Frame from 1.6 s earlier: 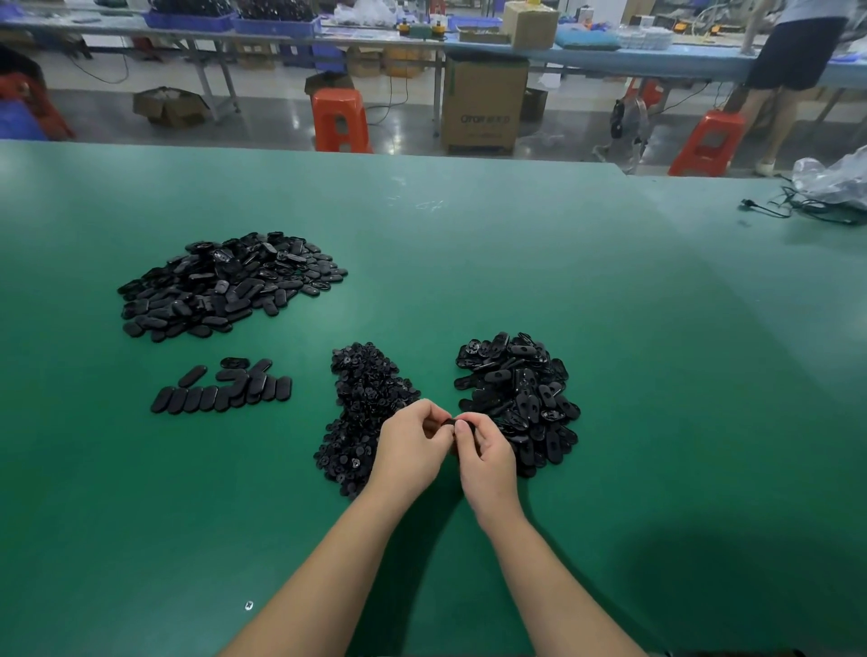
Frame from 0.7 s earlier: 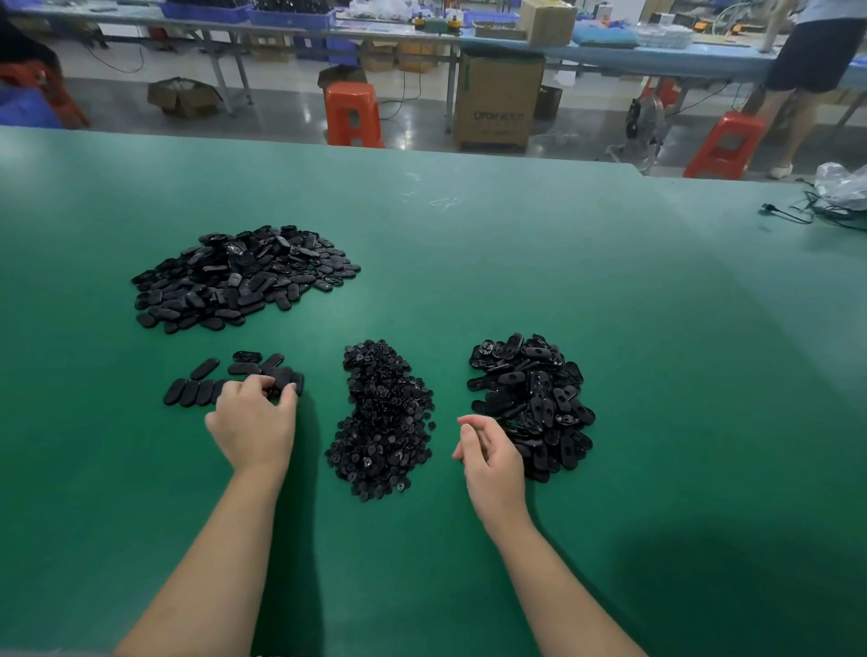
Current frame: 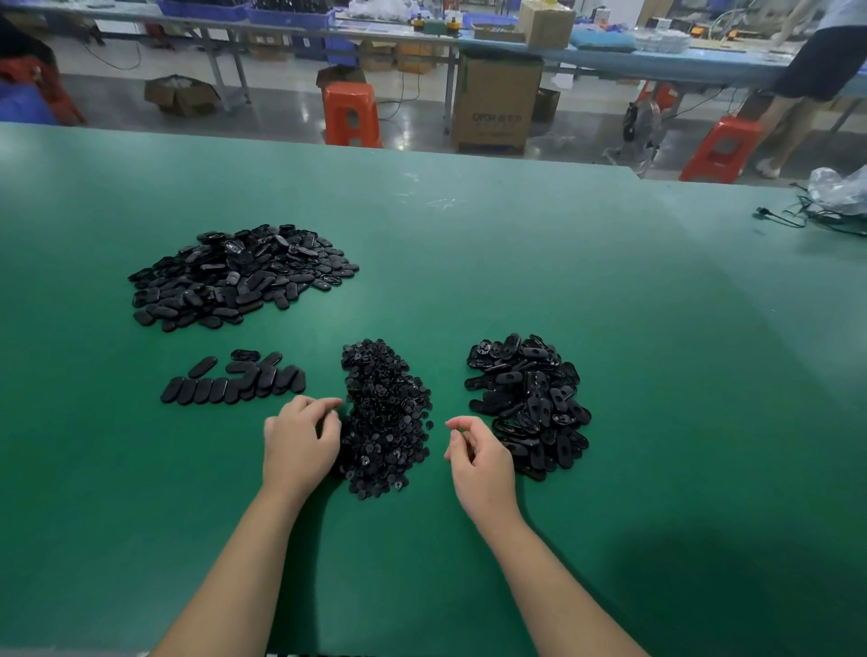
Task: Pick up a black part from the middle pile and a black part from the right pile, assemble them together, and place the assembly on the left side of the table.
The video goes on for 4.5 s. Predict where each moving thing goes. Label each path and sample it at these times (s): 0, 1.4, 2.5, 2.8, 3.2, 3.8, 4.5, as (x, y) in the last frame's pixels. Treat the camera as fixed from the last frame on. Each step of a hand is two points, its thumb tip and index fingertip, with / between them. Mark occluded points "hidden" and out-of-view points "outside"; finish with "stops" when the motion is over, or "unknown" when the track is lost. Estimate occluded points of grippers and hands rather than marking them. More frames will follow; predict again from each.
black oval shell: (496, 378) (499, 377) (454, 424) (457, 422) (461, 418) stops
small black round button: hidden (343, 410) (358, 386) (430, 401) (444, 412) (463, 417) hidden
left hand: (328, 411)/(338, 404) (340, 406)/(344, 412) (354, 390)/(361, 389) (421, 406)/(433, 394) (437, 417)/(440, 415) (453, 416)/(461, 419) (456, 416)/(453, 403)
right hand: (456, 436)/(444, 433) (502, 385)/(489, 381) (467, 422)/(459, 428) (468, 422)/(474, 399) (474, 422)/(466, 414) stops

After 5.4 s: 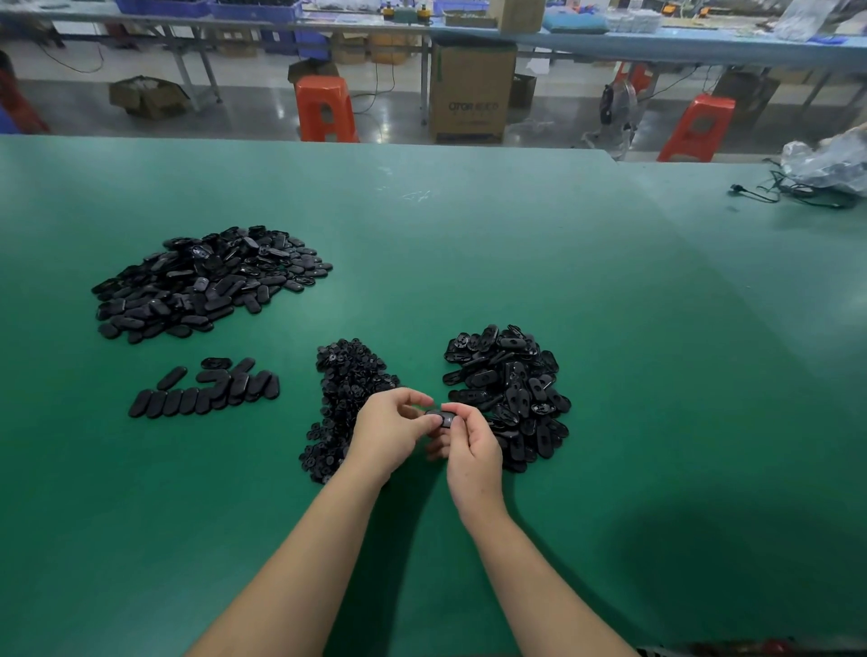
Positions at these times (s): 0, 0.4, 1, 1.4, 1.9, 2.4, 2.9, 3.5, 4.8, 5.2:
black oval shell: (444, 419) (445, 418) (444, 419) (448, 419) (447, 419) (447, 419) (444, 419) (266, 372) (215, 388) (215, 388)
left hand: (437, 417)/(433, 407) (436, 415)/(436, 419) (432, 413)/(435, 415) (433, 417)/(440, 417) (433, 419)/(441, 418) (436, 421)/(435, 425) (426, 423)/(438, 418) (268, 381)/(259, 375) (307, 421)/(317, 418) (321, 415)/(319, 424)
right hand: (456, 420)/(437, 414) (455, 419)/(439, 412) (452, 421)/(438, 414) (445, 422)/(441, 415) (448, 423)/(439, 418) (445, 424)/(437, 417) (442, 423)/(437, 417) (439, 421)/(433, 410) (444, 405)/(440, 385) (475, 395)/(473, 386)

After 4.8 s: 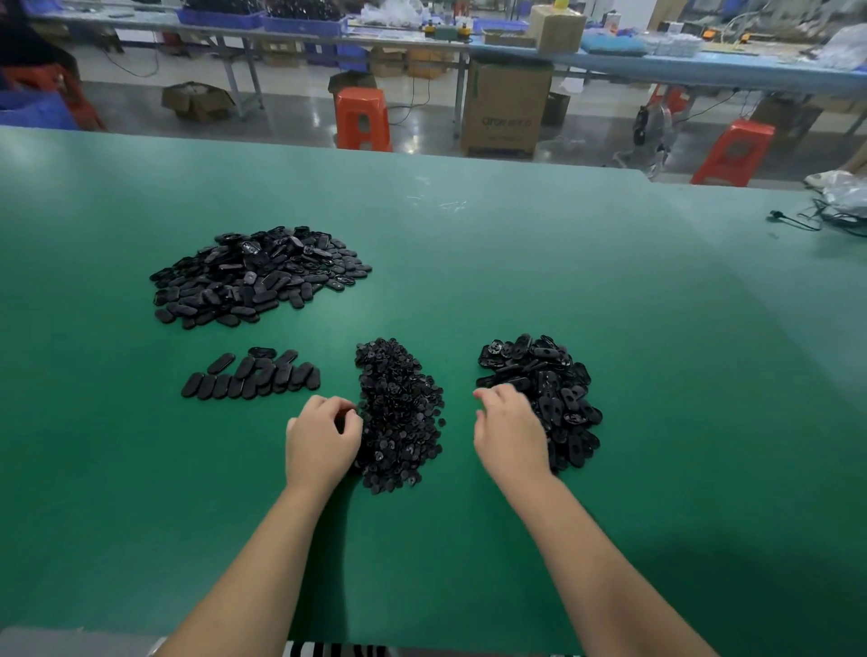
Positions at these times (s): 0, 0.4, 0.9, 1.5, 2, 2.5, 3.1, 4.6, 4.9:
black oval shell: hidden (506, 392) (489, 388) (459, 420) (462, 419) (472, 415) stops
small black round button: hidden (365, 412) (360, 415) (364, 415) (368, 398) (440, 396) (444, 402) (463, 413) hidden
left hand: (348, 414)/(357, 412) (361, 409)/(358, 417) (349, 414)/(360, 416) (362, 412)/(364, 418) (365, 402)/(369, 402) (432, 406)/(437, 397) (437, 408)/(444, 402) (466, 414)/(460, 412) (465, 418)/(461, 420)
right hand: (480, 408)/(476, 388) (509, 400)/(507, 392) (488, 391)/(493, 372) (472, 418)/(468, 422) (475, 421)/(465, 416) (468, 422)/(462, 408) (470, 423)/(465, 407) (479, 421)/(468, 410) (478, 421)/(467, 413)

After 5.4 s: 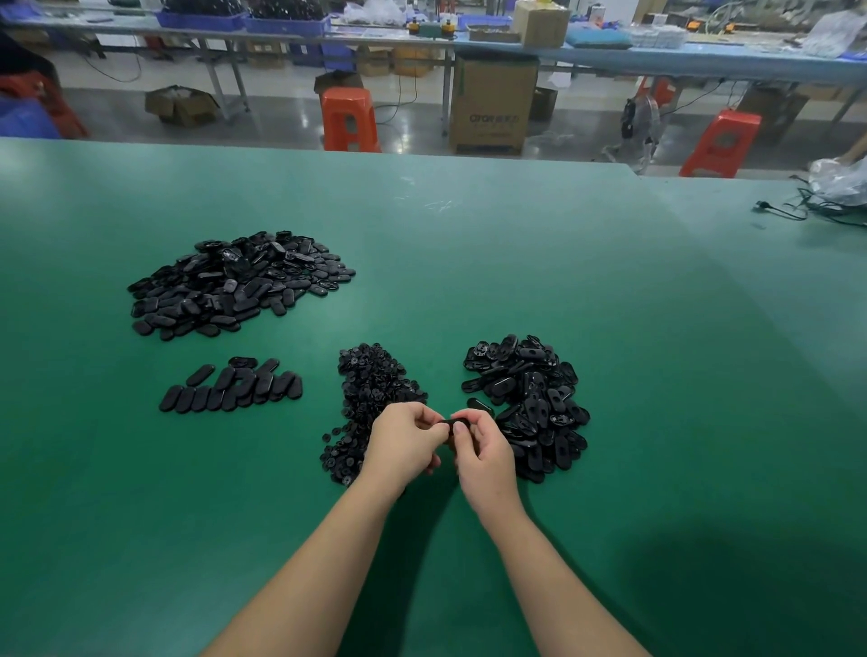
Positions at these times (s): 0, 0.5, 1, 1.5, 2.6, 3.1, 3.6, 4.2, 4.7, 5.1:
black oval shell: (457, 424) (458, 423) (455, 424) (428, 411) (209, 385) stops
black oval shell: hidden hidden (477, 407) (477, 407) (477, 407) (473, 412) (469, 418) (456, 413) (450, 425) (447, 425)
small black round button: hidden hidden hidden hidden hidden hidden (328, 427) (320, 421) (328, 403) (414, 398)
left hand: (442, 428)/(444, 432) (444, 426)/(445, 429) (442, 425)/(446, 430) (418, 414)/(421, 400) (228, 380)/(228, 375) (302, 433)/(321, 417) (324, 425)/(325, 426) (317, 426)/(319, 427) (328, 409)/(332, 393) (407, 409)/(409, 399)
right hand: (457, 427)/(450, 424) (457, 424)/(450, 424) (455, 425)/(452, 425) (466, 421)/(454, 409) (446, 428)/(436, 429) (440, 421)/(442, 412) (477, 419)/(475, 416) (457, 423)/(462, 392) (459, 422)/(455, 422) (459, 423)/(454, 427)

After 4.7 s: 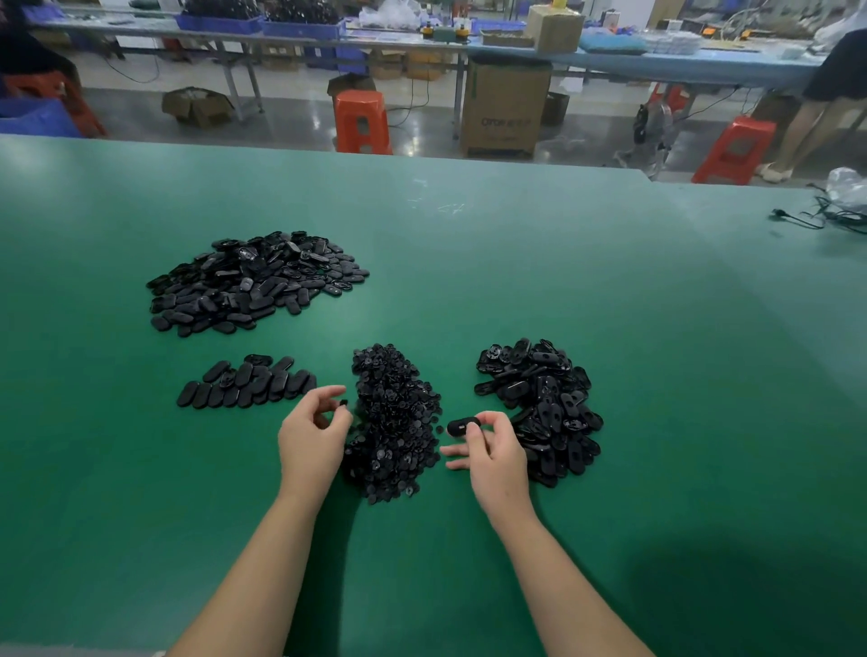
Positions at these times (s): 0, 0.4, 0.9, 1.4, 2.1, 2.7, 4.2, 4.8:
black oval shell: (463, 427) (460, 427) (462, 424) (467, 422) (466, 423) (472, 423) (463, 426) (253, 374)
small black round button: (343, 402) (428, 400) (446, 418) (461, 421) hidden hidden hidden hidden
left hand: (343, 408)/(347, 392) (421, 410)/(423, 400) (441, 426)/(444, 421) (457, 426)/(463, 424) (466, 422)/(459, 412) (467, 426)/(468, 426) (455, 424)/(459, 409) (253, 380)/(240, 377)

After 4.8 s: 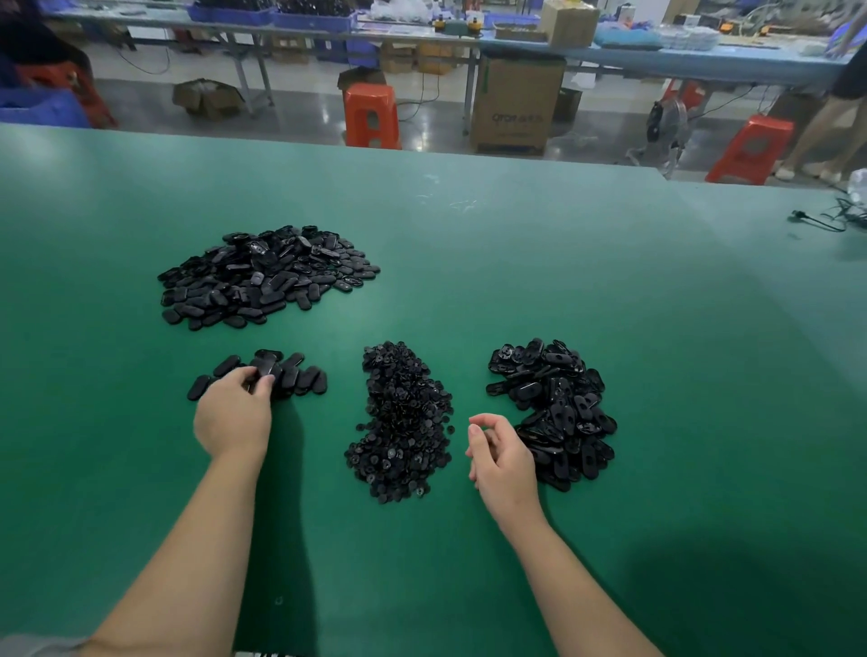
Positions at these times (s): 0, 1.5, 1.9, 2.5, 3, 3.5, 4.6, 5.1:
black oval shell: hidden (499, 370) (479, 363) (459, 428) (473, 429) stops
small black round button: hidden (353, 417) (347, 417) (340, 412) (379, 390) (456, 413) (471, 424) hidden
left hand: (264, 376)/(251, 373) (349, 412)/(349, 418) (352, 413)/(350, 417) (339, 418)/(341, 418) (375, 394)/(382, 390) (452, 419)/(454, 414) (475, 429)/(472, 424) (463, 430)/(468, 429)
right hand: (472, 427)/(466, 430) (514, 387)/(497, 377) (478, 364)/(475, 364) (461, 441)/(459, 425) (469, 436)/(467, 430) (481, 428)/(473, 425) (484, 430)/(473, 424) (473, 434)/(466, 429)

